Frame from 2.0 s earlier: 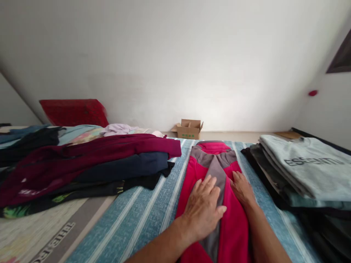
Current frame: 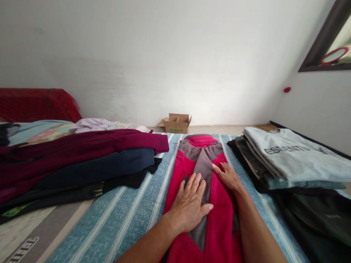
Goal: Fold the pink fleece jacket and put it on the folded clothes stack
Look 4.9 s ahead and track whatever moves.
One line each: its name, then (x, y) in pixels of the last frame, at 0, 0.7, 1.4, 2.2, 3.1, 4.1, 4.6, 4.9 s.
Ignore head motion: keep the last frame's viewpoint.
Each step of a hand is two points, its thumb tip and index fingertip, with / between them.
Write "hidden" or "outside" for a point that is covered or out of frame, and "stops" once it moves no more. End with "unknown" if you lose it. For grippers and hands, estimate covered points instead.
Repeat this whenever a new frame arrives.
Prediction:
right hand: (213, 167)/(218, 163) (211, 175)/(216, 164) stops

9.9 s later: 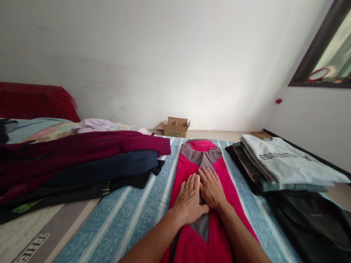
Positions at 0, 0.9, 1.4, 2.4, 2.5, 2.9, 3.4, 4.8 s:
left hand: (208, 208)/(198, 178) (208, 207)/(199, 177) (209, 206)/(199, 177) (208, 206)/(199, 177) (208, 206)/(200, 177) (207, 206)/(199, 177) (212, 205)/(199, 175) outside

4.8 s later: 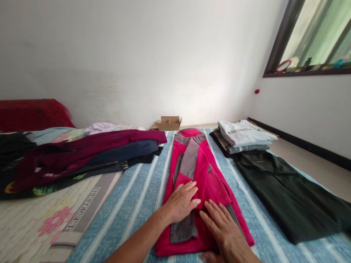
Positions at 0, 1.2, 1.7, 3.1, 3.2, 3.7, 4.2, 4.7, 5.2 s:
left hand: (198, 201)/(200, 188) (189, 253)/(197, 222) (187, 251)/(199, 228) (189, 247)/(201, 219) (188, 242)/(200, 217) (189, 221)/(197, 212) (191, 218)/(197, 219) (186, 224)/(196, 201) (183, 224)/(197, 198)
right hand: (203, 256)/(200, 214) (231, 249)/(209, 229) (226, 247)/(208, 231) (227, 231)/(212, 220) (227, 230)/(212, 219) (220, 230)/(208, 212) (199, 224)/(199, 208) (191, 222)/(193, 206) (195, 212)/(196, 209)

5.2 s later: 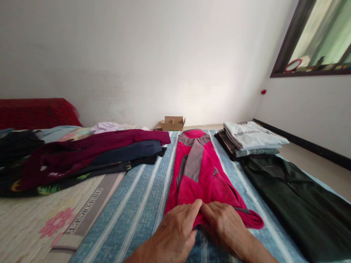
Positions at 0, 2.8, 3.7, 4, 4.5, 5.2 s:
pink fleece jacket: (203, 183) (197, 160) stops
left hand: (188, 233)/(203, 204) (181, 164)/(183, 164) (207, 160)/(204, 154) (208, 160)/(204, 154) (209, 161)/(204, 152) (206, 161)/(204, 154)
right hand: (201, 220)/(201, 216) (189, 145)/(190, 146) (186, 142)/(191, 143) (188, 137)/(193, 137) (197, 149)/(198, 147) (202, 156)/(204, 156)

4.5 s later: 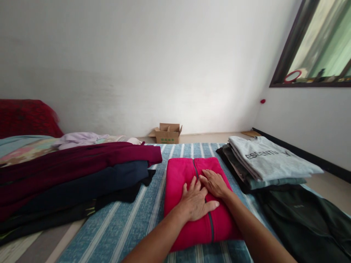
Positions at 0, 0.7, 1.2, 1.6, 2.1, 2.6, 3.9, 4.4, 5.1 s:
pink fleece jacket: (202, 199) (202, 199) (202, 199) (202, 199) (202, 199) (202, 199) (204, 200) (207, 145) (208, 241)
left hand: (219, 203)/(209, 183) (213, 201)/(208, 185) (208, 191)/(207, 185) (212, 173)/(207, 166) (211, 172)/(203, 165) (210, 172)/(202, 165) (181, 165)/(179, 166) (170, 147)/(163, 122) outside
right hand: (199, 176)/(200, 172) (207, 193)/(209, 187) (195, 210)/(206, 191) (196, 212)/(207, 193) (196, 214)/(209, 194) (195, 214)/(207, 194) (213, 166)/(213, 169) (243, 157)/(239, 146) outside

